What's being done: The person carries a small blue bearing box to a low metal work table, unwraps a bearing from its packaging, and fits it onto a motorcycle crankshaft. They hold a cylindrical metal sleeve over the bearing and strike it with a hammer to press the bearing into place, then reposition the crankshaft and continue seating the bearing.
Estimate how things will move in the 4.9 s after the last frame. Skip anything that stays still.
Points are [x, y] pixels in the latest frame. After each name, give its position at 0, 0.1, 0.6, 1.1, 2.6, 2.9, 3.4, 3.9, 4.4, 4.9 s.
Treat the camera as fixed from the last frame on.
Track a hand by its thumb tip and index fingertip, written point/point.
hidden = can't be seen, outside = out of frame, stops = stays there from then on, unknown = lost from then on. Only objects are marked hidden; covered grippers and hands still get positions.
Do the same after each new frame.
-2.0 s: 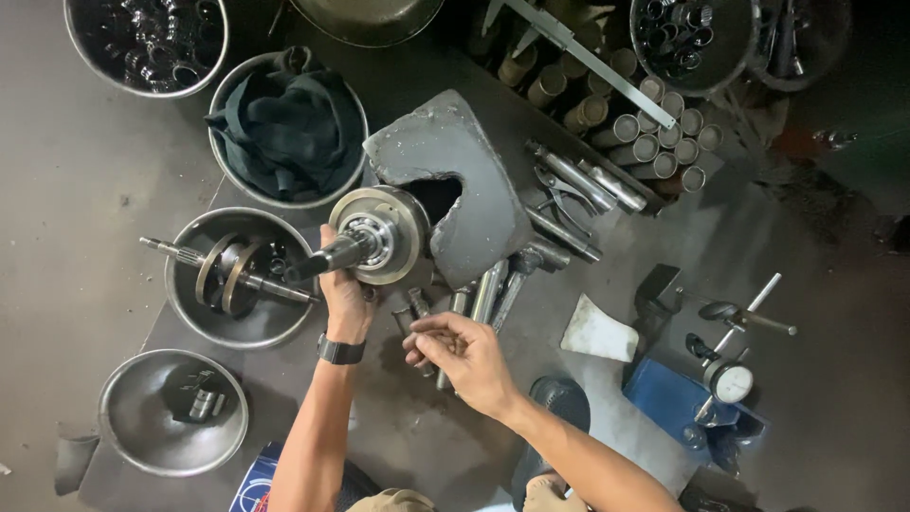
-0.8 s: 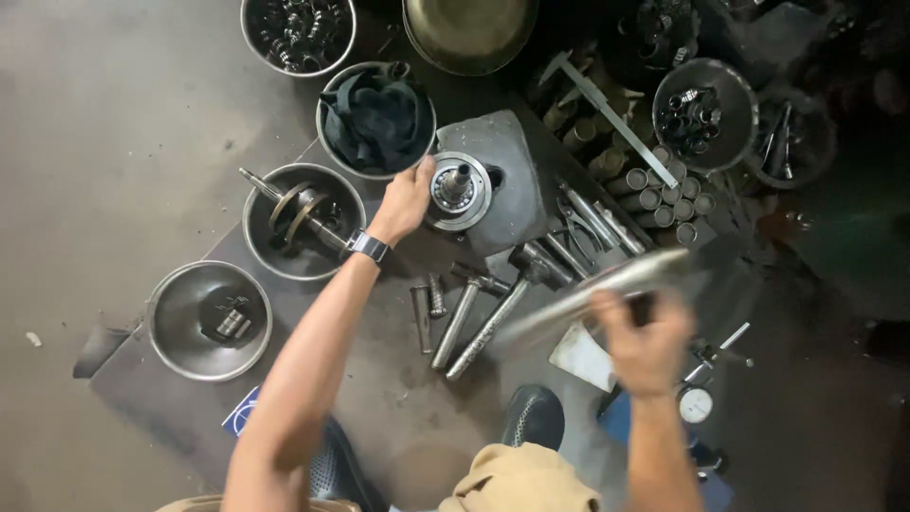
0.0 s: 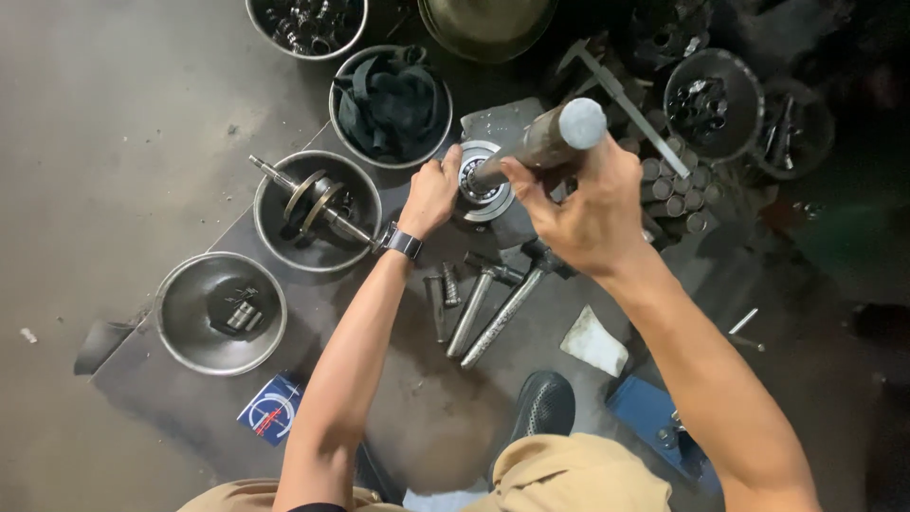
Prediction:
crankshaft with ball bearing: [481, 181] [480, 183] [484, 191] [488, 199] stops
cylindrical metal sleeve: [540, 146] [546, 142] [558, 121] [506, 137] [507, 145] [504, 147] [492, 146] [498, 144] [490, 144] [487, 139]
small steel hammer: [478, 296] [478, 296] [478, 296] [478, 296] [706, 92] [791, 60] [674, 74] outside outside [655, 103]
left hand: [456, 146]/[447, 177] [455, 147]/[448, 176] [536, 181]/[547, 103] [541, 159]/[518, 170] [530, 165]/[506, 168] [523, 166]/[500, 173] [518, 161]/[487, 169] [521, 166]/[499, 170] [517, 165]/[488, 175] [518, 161]/[489, 177]
right hand: [508, 162]/[541, 134] [503, 160]/[538, 137] [508, 147]/[558, 109] [502, 284]/[508, 290] [747, 184]/[800, 106] [709, 175]/[733, 87] outside/[888, 151] [770, 158]/[748, 97] [699, 171]/[712, 99] [673, 182]/[708, 76]

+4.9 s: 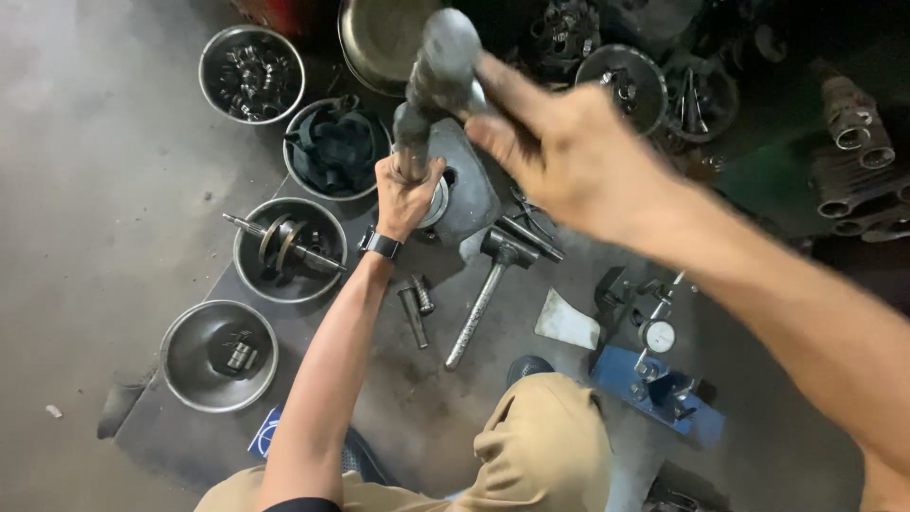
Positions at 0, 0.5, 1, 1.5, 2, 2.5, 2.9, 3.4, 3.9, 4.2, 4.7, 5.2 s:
small steel hammer: [458, 82] [505, 34] [670, 102] [583, 87] [486, 71] [529, 35] [560, 8] [649, 53] [480, 81] [482, 85] [485, 91] [542, 46]
right hand: [480, 132]/[471, 58] [502, 96]/[494, 48] [527, 116]/[511, 85] [478, 145]/[471, 69] [559, 81]/[549, 98] [554, 77]/[532, 65] [590, 69]/[577, 97] [641, 41]/[591, 43] [681, 79]/[656, 60] [541, 133]/[537, 123] [518, 122]/[517, 108] [552, 90]/[545, 76]

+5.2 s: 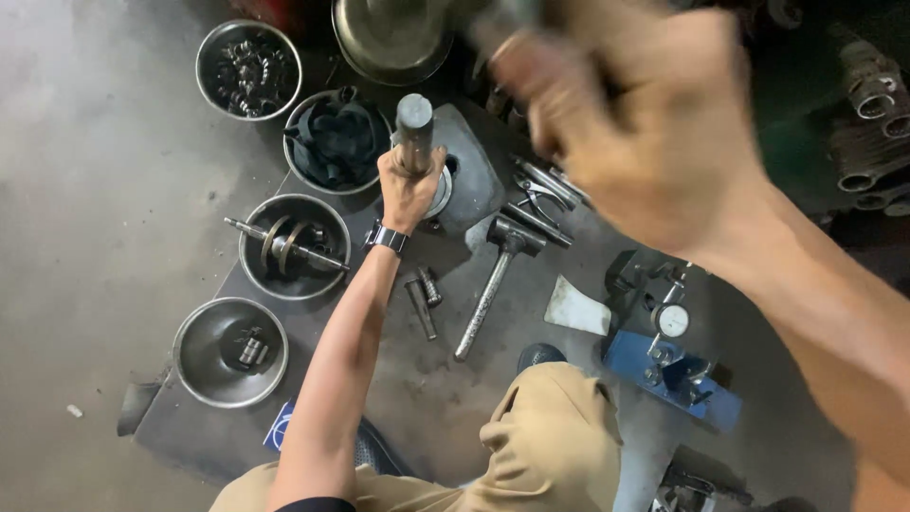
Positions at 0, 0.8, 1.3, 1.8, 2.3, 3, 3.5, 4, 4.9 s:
crankshaft with ball bearing: [437, 189] [437, 189] [437, 189] [437, 189] [416, 189] [395, 190] [386, 220] [304, 300] [254, 321]
cylindrical metal sleeve: [412, 138] [414, 140] [416, 132] [378, 134] [398, 134] [542, 198] [472, 323] stops
small steel hammer: [505, 26] [442, 70] [567, 141] [461, 287] [450, 294] stops
left hand: [440, 149]/[425, 165] [440, 150]/[424, 160] [440, 150]/[425, 157] [439, 147]/[429, 158] [388, 207]/[383, 151] [365, 172]/[380, 188] [351, 209]/[372, 209] [265, 310]/[290, 280] [161, 307]/[190, 295]
right hand: [520, 71]/[517, 57] [480, 96]/[459, 52] [549, 191]/[536, 154] [472, 281]/[482, 267] [405, 166]/[425, 125] [491, 209]/[500, 205] [467, 311]/[486, 311] [429, 307]/[424, 297] [273, 261]/[276, 244]

